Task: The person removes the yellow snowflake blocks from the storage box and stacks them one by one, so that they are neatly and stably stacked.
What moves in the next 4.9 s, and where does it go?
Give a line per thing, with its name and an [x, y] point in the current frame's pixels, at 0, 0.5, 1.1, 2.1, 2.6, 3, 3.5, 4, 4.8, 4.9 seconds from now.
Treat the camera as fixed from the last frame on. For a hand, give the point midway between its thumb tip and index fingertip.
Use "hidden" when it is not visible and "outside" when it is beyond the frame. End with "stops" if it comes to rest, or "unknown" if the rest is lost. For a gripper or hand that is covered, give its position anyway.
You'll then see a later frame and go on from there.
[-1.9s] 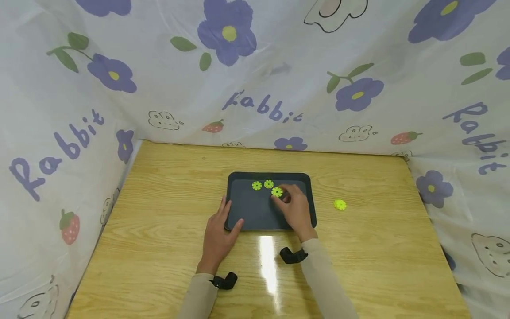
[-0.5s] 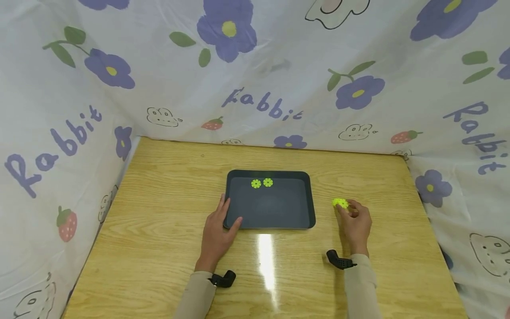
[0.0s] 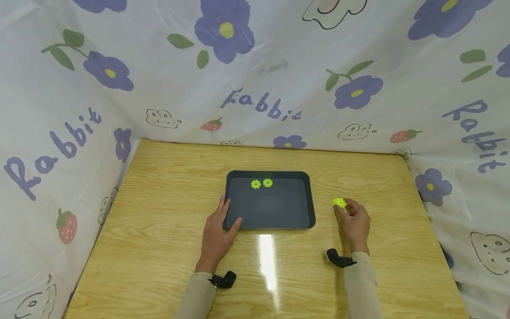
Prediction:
yellow snowflake block: [268, 183] [268, 183] [268, 183] [268, 183] [267, 184] [269, 186] [269, 187] [273, 193] [336, 196] [345, 201]
right hand: [331, 201] [331, 200] [327, 199] [293, 178] [259, 186] [261, 186] [260, 187] [264, 194] [324, 195] [333, 200]

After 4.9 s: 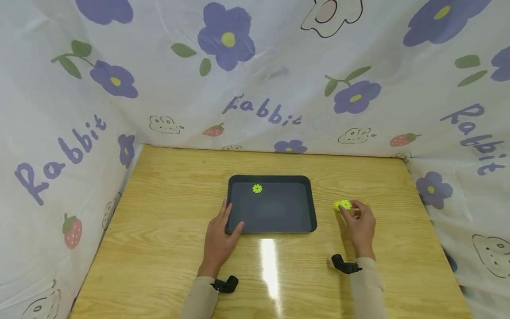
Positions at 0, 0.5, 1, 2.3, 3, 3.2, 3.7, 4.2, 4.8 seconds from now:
yellow snowflake block: [257, 189] [257, 189] [257, 189] [257, 189] [258, 190] [259, 190] [262, 192] [291, 184] [349, 198]
right hand: [334, 203] [334, 204] [331, 203] [264, 190] [249, 189] [250, 189] [254, 192] [281, 184] [338, 195]

